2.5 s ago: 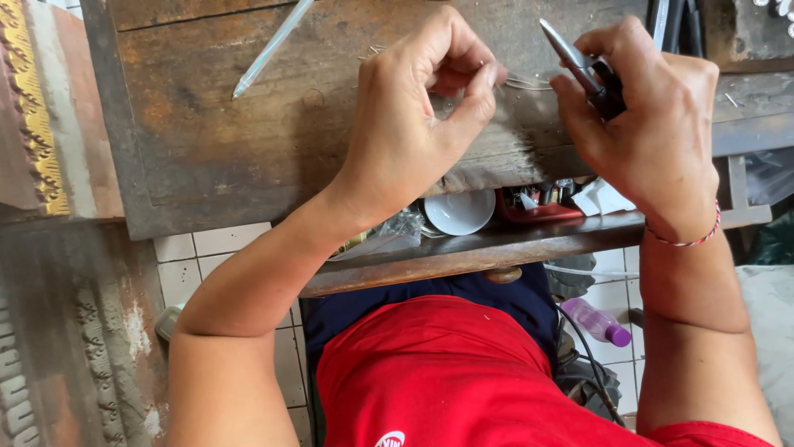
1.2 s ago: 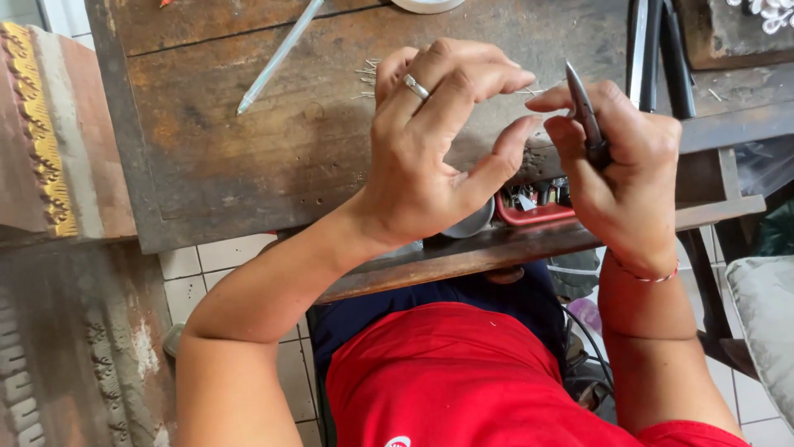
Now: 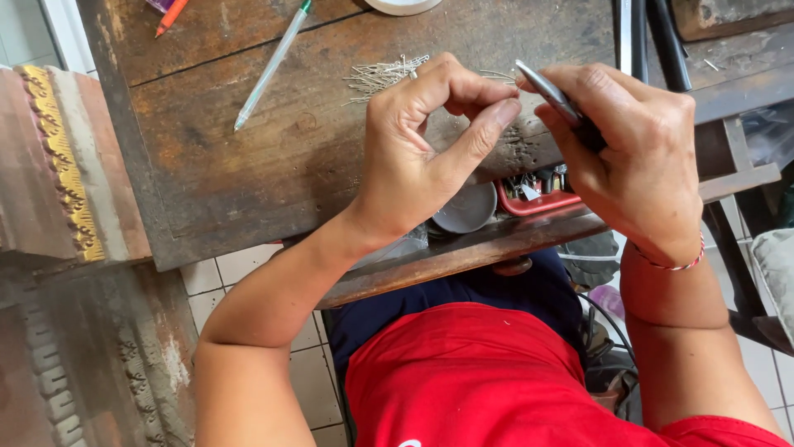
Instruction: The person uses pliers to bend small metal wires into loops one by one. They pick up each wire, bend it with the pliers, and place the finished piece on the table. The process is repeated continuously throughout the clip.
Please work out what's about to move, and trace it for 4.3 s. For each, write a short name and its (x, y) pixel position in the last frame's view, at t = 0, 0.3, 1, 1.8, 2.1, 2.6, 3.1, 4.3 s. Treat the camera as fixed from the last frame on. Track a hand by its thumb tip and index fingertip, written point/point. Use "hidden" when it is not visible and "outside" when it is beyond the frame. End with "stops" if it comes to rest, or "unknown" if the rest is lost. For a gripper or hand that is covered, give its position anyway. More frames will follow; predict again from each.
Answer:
metal pliers with dark handles: (564, 107) (544, 116) (591, 109) (563, 119) (547, 141) (560, 110) (611, 66) (554, 163)
thin silver wire: hidden hidden hidden (519, 108) (485, 107) (508, 93) hidden (493, 119)
left hand: (510, 106)/(509, 108) (506, 107)/(498, 124) (511, 121)/(497, 142) (510, 116)/(514, 101) (495, 111)/(485, 101) (506, 102)/(503, 96) (498, 106)/(493, 110) (508, 127)/(508, 122)
right hand: (545, 95)/(532, 78) (526, 102)/(521, 86) (567, 92)/(554, 65) (525, 129)/(513, 115) (520, 152)/(502, 130) (550, 90)/(536, 57) (577, 68)/(568, 49) (537, 189)/(507, 208)

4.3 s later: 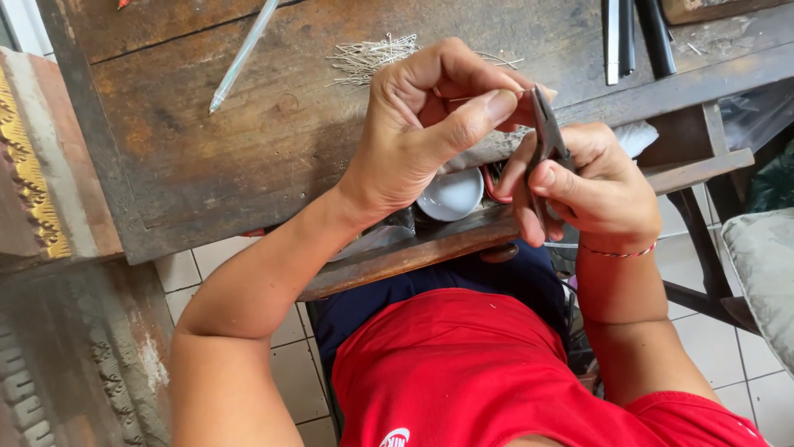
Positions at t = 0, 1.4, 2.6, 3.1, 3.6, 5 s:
metal pliers with dark handles: (551, 143) (536, 132) (557, 146) (535, 150) (535, 139) (515, 122)
thin silver wire: (490, 96) (505, 89) (494, 115) (510, 109) (508, 99) (485, 83)
left hand: (507, 101)/(508, 97) (504, 100)/(503, 103) (523, 116)/(530, 114) (516, 117)/(512, 120) (510, 106)/(509, 112) (493, 89)/(499, 87)
right hand: (534, 169)/(501, 190) (530, 124)/(526, 110) (530, 155)/(522, 158) (517, 152)/(514, 151) (540, 135)/(532, 105) (521, 125)/(520, 108)

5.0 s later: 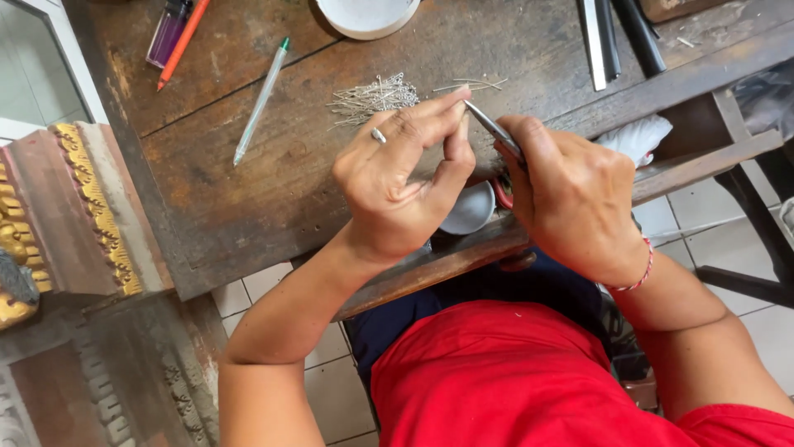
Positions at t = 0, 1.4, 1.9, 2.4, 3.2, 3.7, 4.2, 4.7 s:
metal pliers with dark handles: (502, 137) (541, 143) (538, 128) (537, 127) (537, 133) (560, 118) (540, 144) (533, 134)
thin silver wire: (462, 109) (487, 114) (487, 116) (486, 113) (495, 118) (481, 106) (495, 115) (458, 126)
left hand: (462, 119)/(465, 117) (475, 128)/(482, 121) (488, 129)/(495, 113) (487, 127)/(496, 114) (489, 132)/(492, 128) (475, 123)/(479, 114) (487, 137)/(489, 135) (467, 119)/(471, 127)
right hand: (508, 139)/(506, 123) (522, 143)/(502, 134) (572, 122)/(545, 65) (572, 124)/(543, 66) (576, 129)/(544, 73) (537, 110)/(528, 70) (527, 144)/(518, 124) (537, 136)/(523, 110)

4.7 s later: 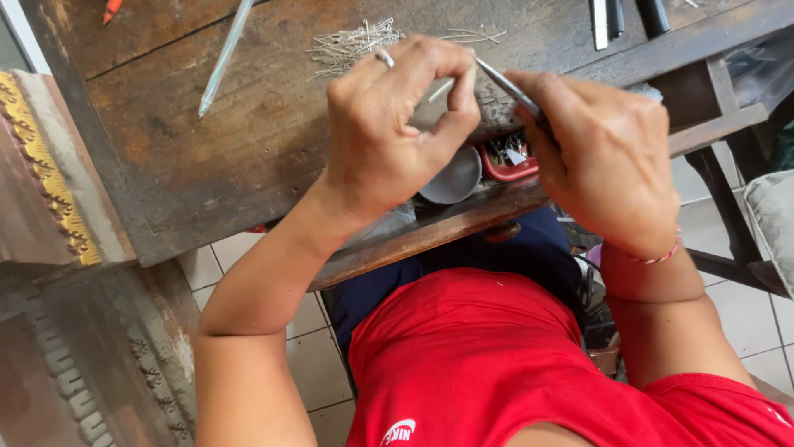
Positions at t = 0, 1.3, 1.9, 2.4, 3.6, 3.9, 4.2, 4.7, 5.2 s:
metal pliers with dark handles: (524, 101) (530, 42) (565, 55) (549, 80) (508, 64) (500, 81) (474, 104) (526, 71) (554, 54)
thin silver wire: hidden hidden hidden hidden hidden hidden (428, 69) (463, 29) (460, 10)
left hand: (458, 73)/(463, 81) outside (322, 16)/(305, 7) (462, 85)/outside (421, 35)/(421, 35) (427, 47)/(424, 48) (431, 53)/(421, 73) (458, 40)/outside (449, 33)/(453, 29)
right hand: (527, 102)/(514, 74) (535, 54)/(532, 22) (543, 13)/(549, 27) (516, 39)/(524, 40) (498, 67)/(483, 31) (492, 84)/(480, 54) (512, 121)/(469, 77) (529, 70)/(506, 50) (536, 49)/(522, 14)

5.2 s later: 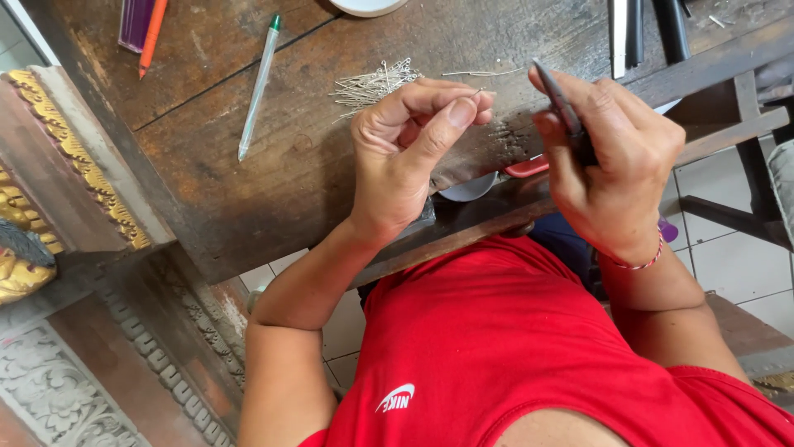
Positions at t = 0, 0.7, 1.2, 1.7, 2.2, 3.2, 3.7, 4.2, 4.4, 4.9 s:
metal pliers with dark handles: (567, 114) (507, 164) (492, 163) (517, 149) (507, 155) (521, 154) (524, 172) (528, 172) (528, 166) (535, 174)
thin silver wire: (478, 92) (464, 126) (449, 127) (460, 117) (436, 131) (478, 129) (490, 146) stops
left hand: (468, 111)/(471, 110) (448, 132)/(456, 140) (441, 130)/(427, 139) (449, 128)/(444, 136) (453, 134)/(456, 133) (463, 145)/(461, 149) (472, 156)/(467, 159) (478, 157)/(461, 163) (480, 153)/(472, 156) (481, 161)/(480, 163)
right hand: (550, 106)/(537, 75) (498, 194)/(471, 207) (478, 189)/(468, 206) (498, 171)/(476, 149) (483, 174)/(484, 184) (504, 159)/(507, 167) (498, 186)/(489, 183) (502, 186)/(489, 185) (504, 168)/(510, 172) (515, 177)/(503, 168)

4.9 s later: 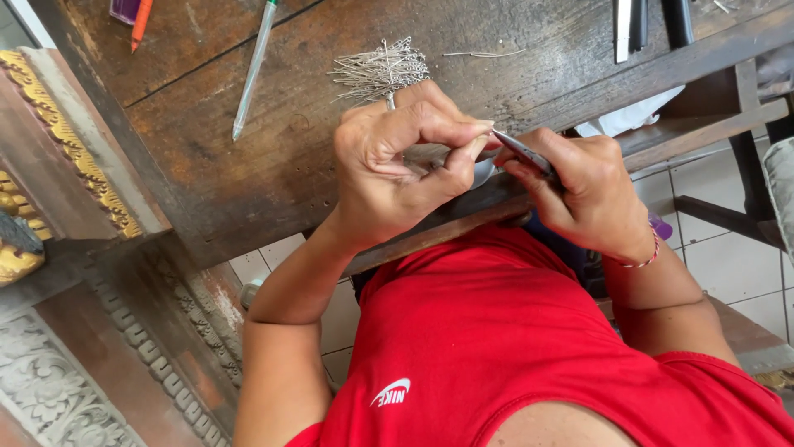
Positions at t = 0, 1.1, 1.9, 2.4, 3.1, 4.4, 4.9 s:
metal pliers with dark handles: (535, 160) (516, 134) (533, 135) (511, 124) (533, 122) (494, 156) (489, 153)
thin silver wire: (486, 133) (478, 103) (462, 134) (465, 94) (470, 115) hidden hidden
left hand: (482, 141)/(480, 142) (472, 115)/(474, 104) (471, 131)/(472, 131) (460, 111)/(458, 107) (459, 126)/(468, 121) (442, 86)/(432, 25) (443, 31)/(444, 40)
right hand: (514, 163)/(502, 154) (497, 147)/(480, 127) (520, 139)/(512, 123) (504, 127)/(486, 101) (532, 110)/(508, 74) (524, 157)/(490, 105) (513, 120)/(487, 101)

